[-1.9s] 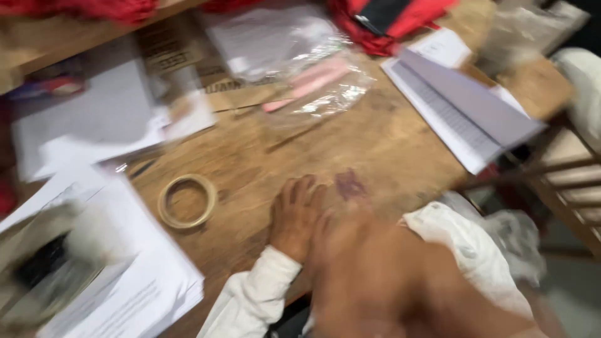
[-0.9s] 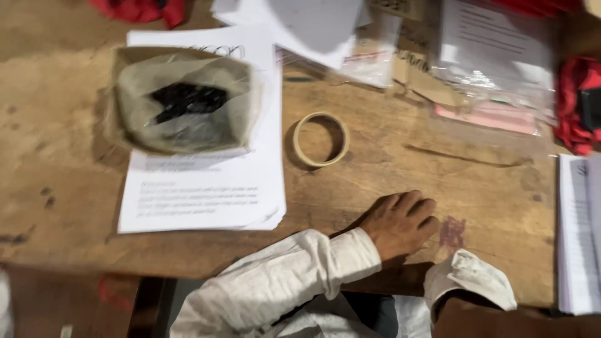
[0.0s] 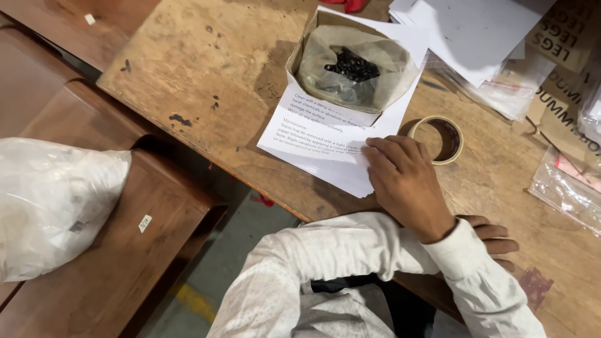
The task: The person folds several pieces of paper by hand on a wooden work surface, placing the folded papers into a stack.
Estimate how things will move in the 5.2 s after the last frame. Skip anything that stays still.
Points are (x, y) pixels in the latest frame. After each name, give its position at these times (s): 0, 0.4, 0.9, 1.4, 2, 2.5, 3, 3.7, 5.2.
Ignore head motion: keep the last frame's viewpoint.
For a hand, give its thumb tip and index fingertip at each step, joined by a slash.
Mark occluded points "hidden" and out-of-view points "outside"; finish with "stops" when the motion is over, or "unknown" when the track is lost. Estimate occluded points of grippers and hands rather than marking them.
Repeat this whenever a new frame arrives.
Swoon wood care sheet: (342, 108) (344, 110) (343, 116) (344, 116) (343, 114) (342, 112) (342, 120) (390, 117) (530, 289)
cardboard box of black screws: (351, 66) (351, 66) (351, 66) (351, 66) (351, 66) (351, 66) (345, 77) (341, 69) (339, 86)
left hand: (437, 259)/(437, 242) (403, 279)/(404, 260) (393, 283)/(411, 257) (395, 284)/(408, 259) (393, 282)/(406, 258) (347, 168)/(359, 160) (311, 117)/(320, 107) (314, 110)/(316, 105) (480, 245)/(492, 220)
right hand: (366, 170)/(364, 149) (363, 169)/(362, 155) (353, 191)/(350, 166) (346, 204)/(347, 172) (359, 189)/(355, 174) (375, 171)/(362, 149) (388, 163)/(376, 149) (456, 121)/(456, 121) outside/(535, 285)

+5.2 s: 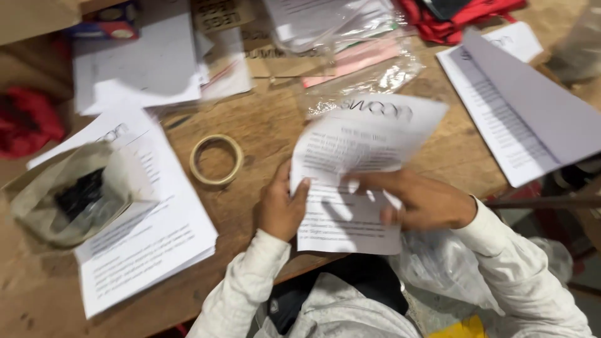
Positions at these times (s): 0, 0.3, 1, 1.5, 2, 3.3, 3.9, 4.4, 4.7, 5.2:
Swoon wood care sheet: (357, 174) (361, 185) (363, 166) (369, 165) (367, 168) (416, 167) (507, 201) (470, 238) (490, 231) (481, 229)
Swoon metal care sheet: (521, 103) (521, 103) (521, 103) (517, 106) (506, 101) (516, 100) (512, 97) (517, 104) (515, 95) (509, 92)
left hand: (307, 181)/(298, 158) (327, 203)/(299, 161) (325, 142)/(323, 128) (327, 143)/(325, 131) (327, 144)/(325, 131) (373, 166)/(369, 132) (432, 179)/(499, 155) (433, 190)/(460, 184) (467, 189)/(477, 173) (466, 187)/(464, 169)
right hand: (374, 209)/(347, 173) (321, 174)/(319, 137) (412, 133)/(417, 114) (510, 144)/(515, 137) (486, 148)/(501, 132) (512, 130)/(527, 113) (502, 127)/(512, 125) (500, 131)/(505, 119) (499, 130)/(502, 118) (492, 131)/(498, 121)

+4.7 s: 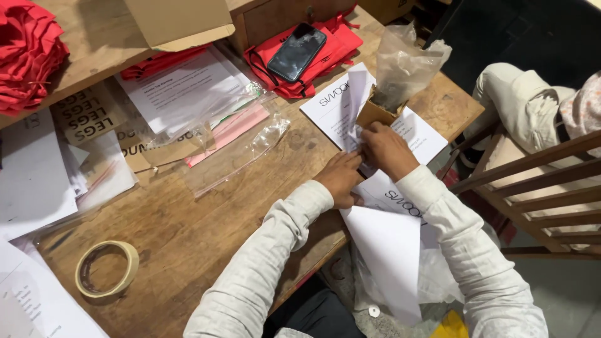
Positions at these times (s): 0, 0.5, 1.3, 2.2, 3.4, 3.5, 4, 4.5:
Swoon wood care sheet: (390, 235) (383, 236) (378, 238) (374, 242) (394, 228) (394, 225) (379, 247) (315, 297)
Swoon metal care sheet: (366, 117) (356, 118) (357, 134) (371, 141) (373, 171) (370, 164) (374, 183) (309, 210)
small brown box with plastic bag: (387, 96) (387, 96) (377, 107) (383, 108) (375, 125) (375, 123) (379, 121) (373, 117)
left hand: (359, 205)/(364, 188) (359, 203)/(354, 188) (346, 187)/(356, 177) (378, 189)/(378, 190) (361, 192)/(366, 189) (360, 193)/(369, 188) (351, 199)/(355, 190) (274, 255)/(277, 247)
right hand: (364, 149)/(362, 139) (354, 153)/(355, 143) (364, 147)/(373, 130) (387, 131)/(377, 138) (376, 154)/(385, 139) (376, 151)/(389, 139) (372, 147)/(384, 132) (370, 158)/(388, 124)

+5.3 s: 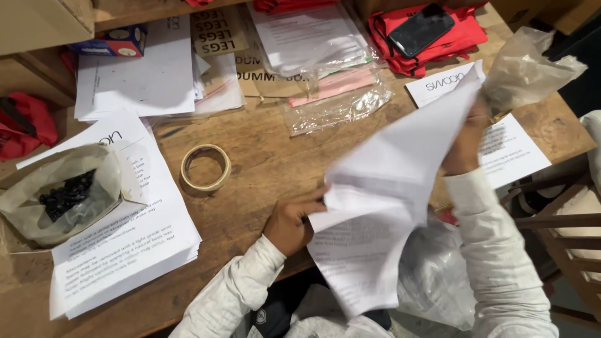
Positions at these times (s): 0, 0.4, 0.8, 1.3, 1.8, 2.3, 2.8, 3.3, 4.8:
Swoon wood care sheet: (362, 249) (365, 181) (364, 181) (342, 183) (340, 210) (349, 224) (340, 193) (336, 185) (336, 175)
Swoon metal care sheet: (404, 155) (388, 218) (365, 313) (418, 187) (357, 176) (356, 180) (349, 189) (341, 182) (339, 175)
left hand: (325, 218)/(329, 208) (312, 166)/(312, 147) (307, 164)/(312, 144) (293, 159)/(297, 141) (301, 163)/(301, 139) (291, 173)/(300, 158) (286, 154)/(284, 144) (283, 148)/(260, 118) (275, 139)/(261, 116)
right hand: (446, 105)/(451, 103) (495, 164)/(500, 146) (356, 263)/(339, 253) (314, 166)/(307, 151) (324, 145)/(330, 130) (351, 146)/(335, 125) (359, 160)/(332, 136) (356, 124)/(357, 102) (322, 141)/(315, 116)

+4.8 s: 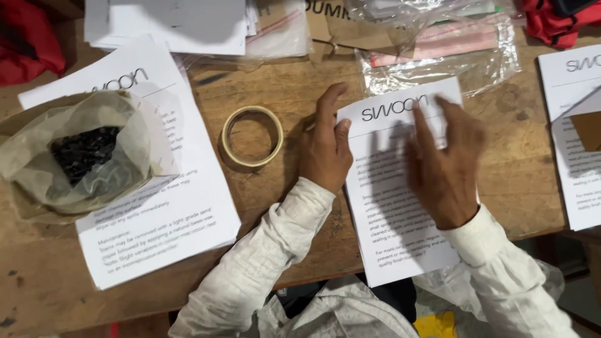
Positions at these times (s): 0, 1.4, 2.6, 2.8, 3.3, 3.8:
Swoon wood care sheet: (408, 184) (394, 198) (365, 176) stops
Swoon metal care sheet: (411, 183) (394, 193) (367, 173) stops
Swoon media unit assembly sheet: (169, 21) (120, 14) (184, 31) (181, 36) (226, 8) outside
left hand: (347, 121)/(340, 87) (348, 138)/(348, 119) (304, 100)/(249, 54) (301, 105)/(254, 57) (318, 111)/(305, 81) (325, 116)/(301, 77)
right hand: (408, 139)/(415, 106) (230, 4)/outside outside outside outside (371, 16)/outside

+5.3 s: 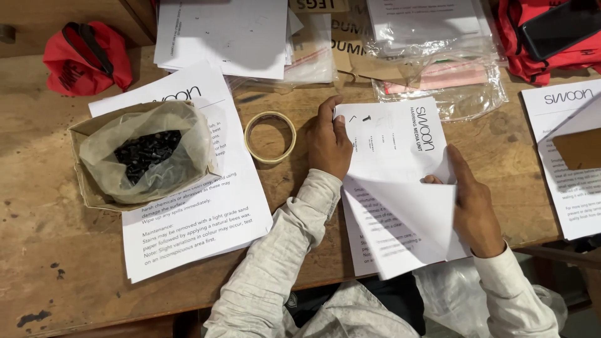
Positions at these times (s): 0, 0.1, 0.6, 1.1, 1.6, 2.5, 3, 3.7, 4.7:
Swoon wood care sheet: (399, 192) (399, 192) (398, 192) (387, 186) (376, 165) (371, 169) (373, 161) (394, 172) (408, 154)
Swoon metal care sheet: (385, 225) (390, 225) (386, 222) (375, 217) (369, 198) (371, 169) (373, 161) (394, 172) (409, 154)
Swoon media unit assembly sheet: (396, 178) (397, 178) (398, 176) (393, 164) (400, 152) (390, 170) (385, 160) (400, 171) (411, 153)
left hand: (340, 117)/(337, 98) (342, 117)/(339, 99) (339, 122)/(341, 102) (338, 122)/(347, 100) (327, 131)/(345, 105) (323, 130)/(330, 108) (329, 120)/(331, 109) (339, 114)/(341, 101) (359, 137)/(360, 118)
right hand: (428, 183)/(451, 147) (426, 183)/(447, 146) (425, 185)/(457, 148) (429, 163)/(456, 135) (435, 224)/(461, 184) (396, 284)/(387, 251) (453, 206)/(495, 171) (441, 156)/(439, 135) (471, 151)/(460, 135)

